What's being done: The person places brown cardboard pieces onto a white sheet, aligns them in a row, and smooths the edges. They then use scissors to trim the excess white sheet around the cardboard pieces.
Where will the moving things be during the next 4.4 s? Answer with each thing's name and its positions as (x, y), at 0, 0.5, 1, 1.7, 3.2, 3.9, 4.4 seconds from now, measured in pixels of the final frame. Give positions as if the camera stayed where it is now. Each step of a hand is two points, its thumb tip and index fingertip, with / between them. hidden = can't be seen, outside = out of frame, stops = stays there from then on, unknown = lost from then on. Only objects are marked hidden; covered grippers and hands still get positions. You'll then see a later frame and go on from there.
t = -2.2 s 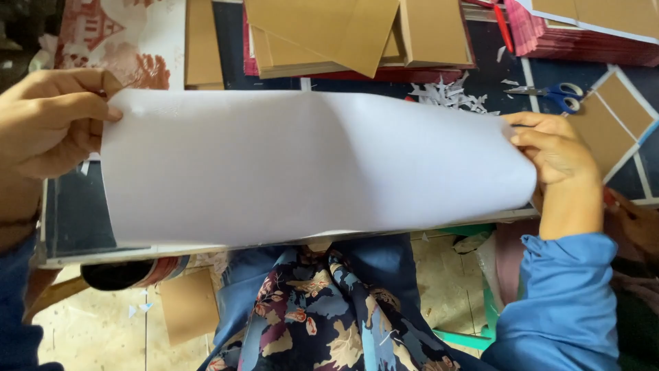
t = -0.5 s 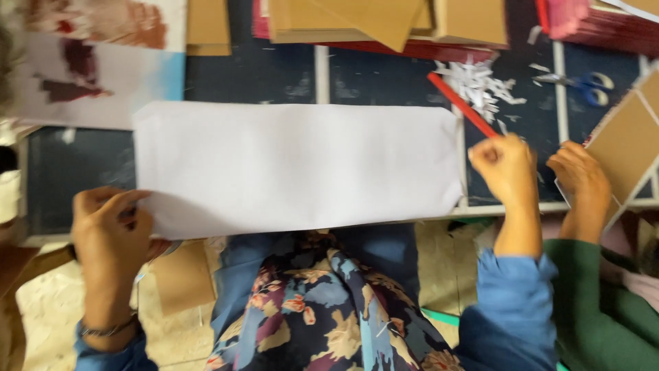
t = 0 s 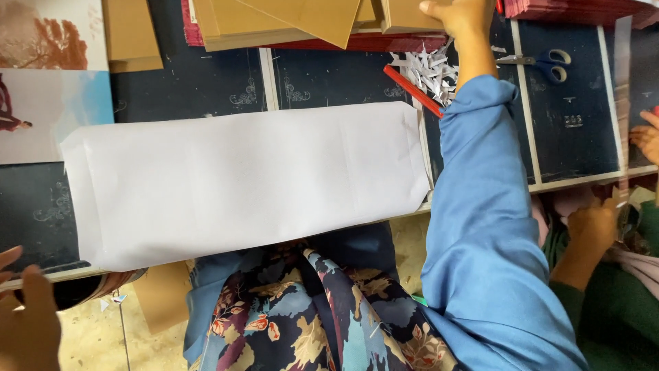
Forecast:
small brown cardboard piece: (414, 10) (413, 59) (412, 139) (506, 126) (388, 147) (386, 147) (381, 149)
left hand: (34, 269)/(21, 249) (115, 226)/(110, 199) (373, 189)/(366, 160) (341, 227)/(339, 213) (352, 197)/(350, 170) (351, 199)/(349, 171) (352, 199)/(348, 165)
right hand: (422, 3)/outside (448, 9)/(462, 7) (428, 178)/(450, 152) (510, 172)/(531, 155) (406, 177)/(419, 159) (405, 177)/(418, 158) (402, 177)/(413, 158)

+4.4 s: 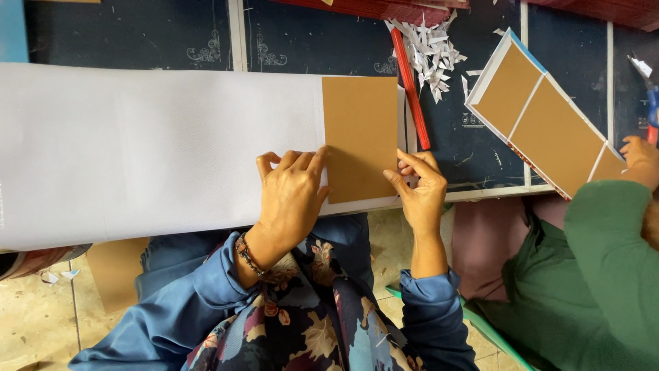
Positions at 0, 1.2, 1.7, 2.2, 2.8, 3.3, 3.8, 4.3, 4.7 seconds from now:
long white paper sheet: (187, 153) (187, 153) (187, 153) (188, 144) (209, 137) (212, 140) (218, 138) (238, 139) (248, 133)
left hand: (325, 191)/(323, 152) (294, 187)/(301, 165) (10, 218)/outside outside outside (19, 213)/(6, 190) (9, 237)/outside (46, 244)/(27, 233) (69, 239)/outside
right hand: (383, 171)/(398, 151) (388, 174)/(394, 162) (139, 194)/(91, 176) (70, 179)/(14, 169) (94, 182)/(23, 170) (45, 148)/outside (28, 158)/(18, 135) (57, 149)/(77, 83) (81, 146)/(87, 92)

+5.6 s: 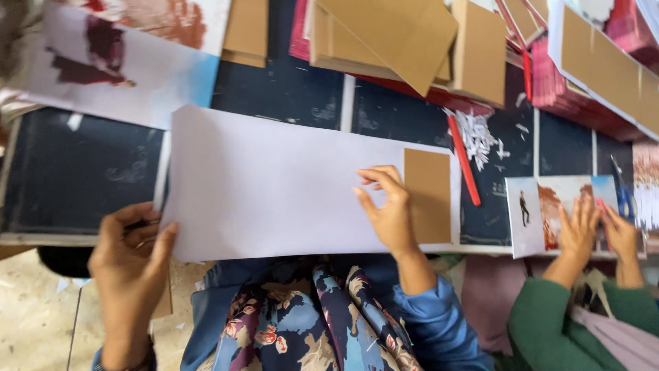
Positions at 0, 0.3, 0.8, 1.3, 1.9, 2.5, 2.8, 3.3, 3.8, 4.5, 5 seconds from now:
left hand: (171, 227)/(147, 209) (162, 216)/(149, 187) (364, 217)/(373, 201) (394, 234)/(398, 199) (392, 235)/(397, 197) (392, 233)/(397, 198) (394, 232)/(398, 198) (396, 236)/(396, 200) (386, 223)/(393, 200) stops
right hand: (357, 188)/(357, 175) (428, 218)/(433, 203) (444, 225)/(452, 209) stops

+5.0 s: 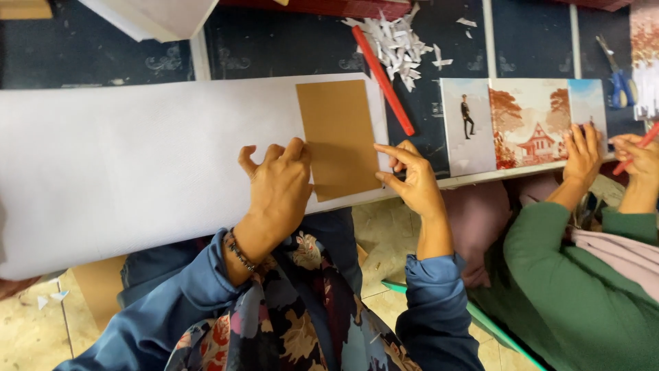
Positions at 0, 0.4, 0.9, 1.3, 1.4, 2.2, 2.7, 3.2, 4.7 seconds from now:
large brown cardboard piece: hidden hidden outside outside outside outside (266, 10) (171, 90) (200, 160)
left hand: (301, 188)/(300, 156) (306, 191)/(299, 154) (311, 193)/(302, 152) (308, 184)/(303, 142) (273, 148)/(268, 109) (168, 167)/(168, 146) (60, 175)/(21, 117) (96, 161)/(77, 137) (122, 228)/(116, 205)
right hand: (374, 175)/(375, 146) (391, 164)/(388, 151) (375, 176)/(378, 154) (381, 174)/(388, 153) (389, 169)/(398, 154) (288, 12)/outside outside (327, 140)/(338, 118) (304, 182)/(298, 163)

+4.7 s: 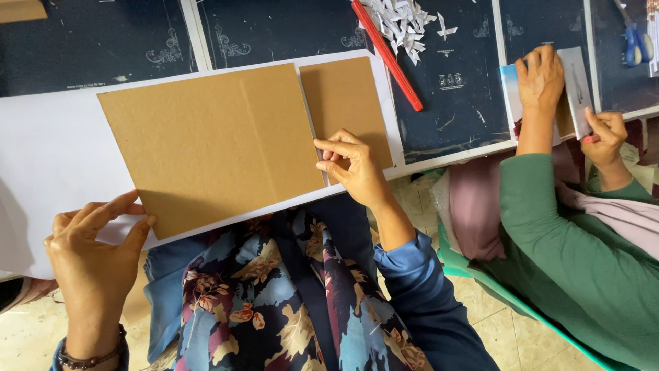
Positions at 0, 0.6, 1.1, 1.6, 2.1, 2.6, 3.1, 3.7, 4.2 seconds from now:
large brown cardboard piece: (216, 146) (218, 145) (223, 147) (217, 146) (220, 147) (220, 143) (222, 142) (232, 141) (233, 143)
left hand: (148, 218)/(140, 196) (146, 216)/(138, 192) (146, 217)/(141, 192) (145, 211)/(123, 185) (170, 228)/(137, 189) (166, 220)/(163, 214) (178, 225)/(166, 210) (140, 214)/(134, 190) (153, 218)/(155, 192)
right hand: (319, 163)/(312, 144) (319, 164)/(313, 145) (320, 164)/(311, 140) (317, 164)/(310, 139) (320, 165)/(324, 143) (325, 161)/(321, 145) (326, 160)/(324, 143) (341, 147)/(331, 137) (323, 161)/(316, 136)

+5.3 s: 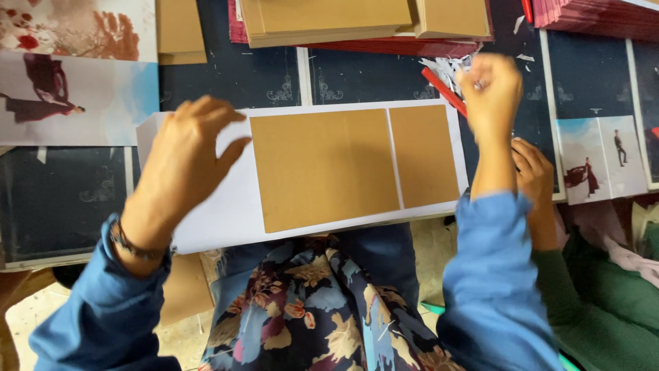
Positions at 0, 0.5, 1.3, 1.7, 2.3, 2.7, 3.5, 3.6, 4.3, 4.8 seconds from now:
small brown cardboard piece: (452, 15) (452, 15) (316, 113) (460, 118) (467, 122) (459, 120) (214, 166) (205, 171) stops
left hand: (246, 139)/(243, 118) (101, 225)/(89, 213) (263, 233)/(253, 203) (271, 232)/(263, 206) (265, 235)/(259, 208) (265, 234)/(260, 208) (193, 230)/(173, 199) (185, 227)/(166, 202) (180, 223)/(165, 202) (180, 222)/(167, 201)
right hand: (460, 75)/(472, 62) (462, 14)/outside (350, 170)/(374, 143) (468, 160)/(480, 154) (471, 163)/(477, 158) (470, 167)/(476, 159) (271, 205)/(278, 184) (267, 208)/(267, 189) (253, 212)/(254, 194) (254, 211)/(255, 192)

